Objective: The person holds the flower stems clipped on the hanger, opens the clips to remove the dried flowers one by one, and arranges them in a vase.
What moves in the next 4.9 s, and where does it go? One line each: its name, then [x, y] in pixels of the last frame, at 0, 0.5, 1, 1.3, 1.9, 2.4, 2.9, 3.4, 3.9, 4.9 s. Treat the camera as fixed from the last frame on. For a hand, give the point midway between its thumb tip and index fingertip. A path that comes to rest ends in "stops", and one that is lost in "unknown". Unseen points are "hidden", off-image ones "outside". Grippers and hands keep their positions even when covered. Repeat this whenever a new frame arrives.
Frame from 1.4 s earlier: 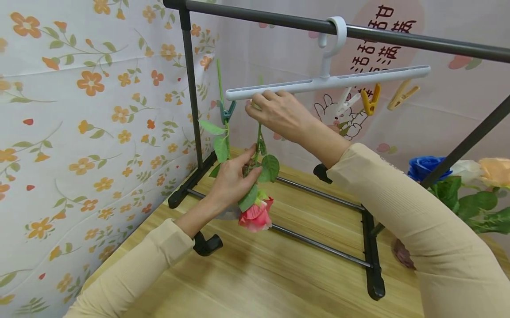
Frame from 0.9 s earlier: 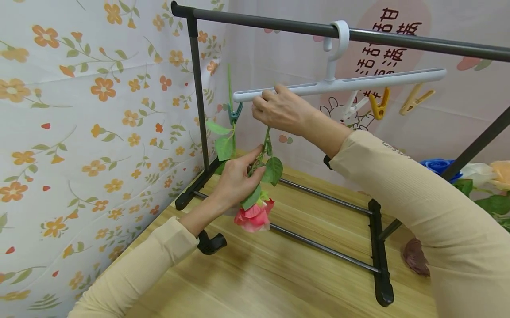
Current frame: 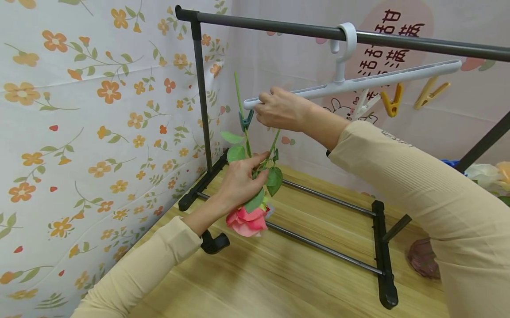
pink rose with leafy stem: [248, 217] [246, 218] [244, 226] [244, 237] [285, 234] [466, 192] outside outside outside outside
pale blue-white rose with leafy stem: [238, 157] [238, 157] [238, 157] [238, 157] [238, 157] [258, 188] [264, 181] [274, 177] [275, 177] [271, 187]
left hand: [271, 162] [272, 163] [276, 172] [286, 189] [272, 178] [246, 156] [252, 143] [262, 142] [262, 144] [260, 154]
right hand: [270, 112] [270, 113] [281, 159] [292, 172] [325, 195] [381, 202] [500, 230] unknown

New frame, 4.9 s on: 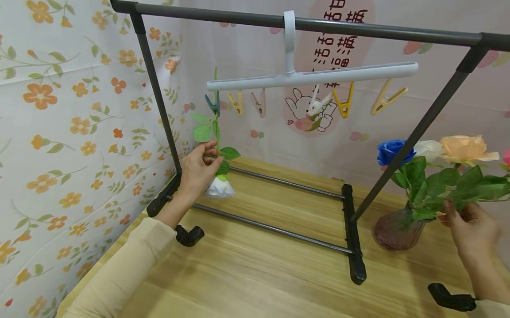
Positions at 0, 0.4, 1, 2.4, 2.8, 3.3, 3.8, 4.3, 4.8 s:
pink rose with leafy stem: [484, 187] [475, 186] [471, 192] hidden hidden hidden hidden hidden hidden
pale blue-white rose with leafy stem: [221, 184] [219, 186] [213, 192] [206, 198] [206, 200] [205, 200] [204, 202] stops
left hand: [222, 150] [218, 155] [218, 152] [215, 155] stops
right hand: [457, 213] [447, 209] [446, 219] [391, 198] [378, 193] [362, 187] [343, 183] [323, 175] [308, 169]

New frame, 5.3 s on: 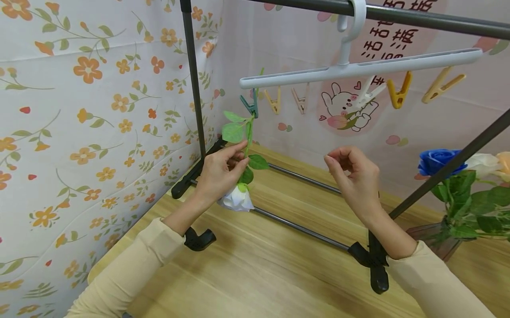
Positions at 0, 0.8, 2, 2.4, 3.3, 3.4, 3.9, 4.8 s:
pale blue-white rose with leafy stem: [238, 197] [236, 197] [229, 200] [228, 200] stops
white hanger with colored clips: [345, 71] [345, 71] [342, 73] [342, 72] [342, 73] [342, 73] [354, 75] [355, 73]
right hand: [332, 157] [289, 120] [251, 97] [252, 98] [246, 101] [245, 101] [249, 102] [245, 104]

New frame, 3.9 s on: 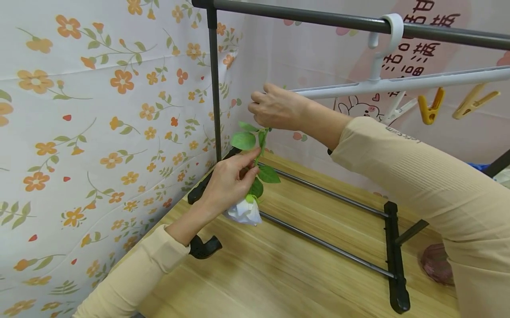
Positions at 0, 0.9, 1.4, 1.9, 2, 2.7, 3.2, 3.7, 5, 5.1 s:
pale blue-white rose with leafy stem: [245, 209] [246, 210] [245, 211] [245, 212] [245, 212] [246, 214] [247, 215] [249, 218] [244, 224] [244, 224]
white hanger with colored clips: [375, 87] [376, 85] [371, 87] [360, 86] stops
left hand: [263, 159] [264, 161] [263, 162] [263, 162] [263, 163] [265, 164] [267, 166] [270, 168] [277, 179] [277, 181]
right hand: [269, 112] [265, 113] [263, 110] [265, 102] [270, 107] [281, 129] [282, 134] [283, 140] [298, 157] [300, 159]

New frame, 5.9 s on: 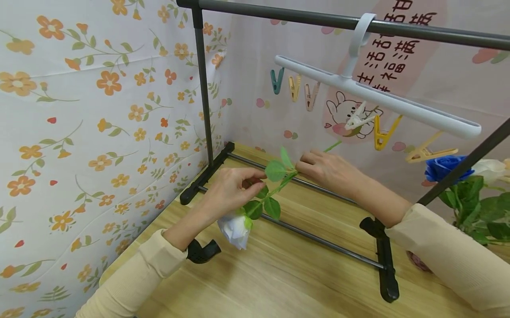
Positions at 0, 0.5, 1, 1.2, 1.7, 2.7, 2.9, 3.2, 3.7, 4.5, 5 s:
pale blue-white rose with leafy stem: [237, 228] [248, 231] [260, 235] [264, 237] [271, 241] [291, 248] [295, 251] [301, 256] [312, 264] [340, 273] [355, 279]
left hand: [269, 184] [278, 184] [287, 188] [289, 188] [295, 189] [312, 194] [317, 196] [326, 201] [341, 208] [383, 228] [399, 238]
right hand: [304, 174] [321, 185] [336, 195] [340, 197] [350, 202] [375, 217] [382, 222] [391, 229] [406, 241] [440, 265] [456, 277]

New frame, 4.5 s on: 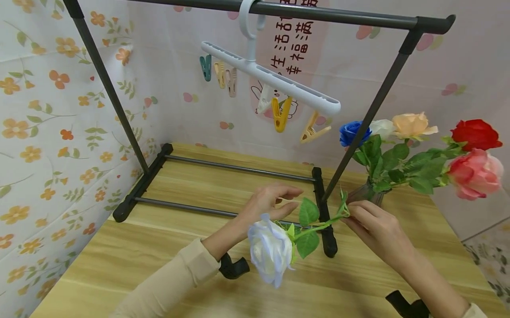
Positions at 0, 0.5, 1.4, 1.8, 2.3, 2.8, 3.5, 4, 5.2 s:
pale blue-white rose with leafy stem: [272, 249] [286, 250] [331, 242] [382, 218] [438, 198] [492, 172] outside outside outside
left hand: [304, 199] [318, 204] [341, 213] [348, 220] [360, 211] [363, 209] [363, 203] [363, 199] [364, 193]
right hand: [347, 220] [359, 227] [392, 241] [411, 242] [413, 231] [421, 219] [431, 203] [438, 192] [456, 172]

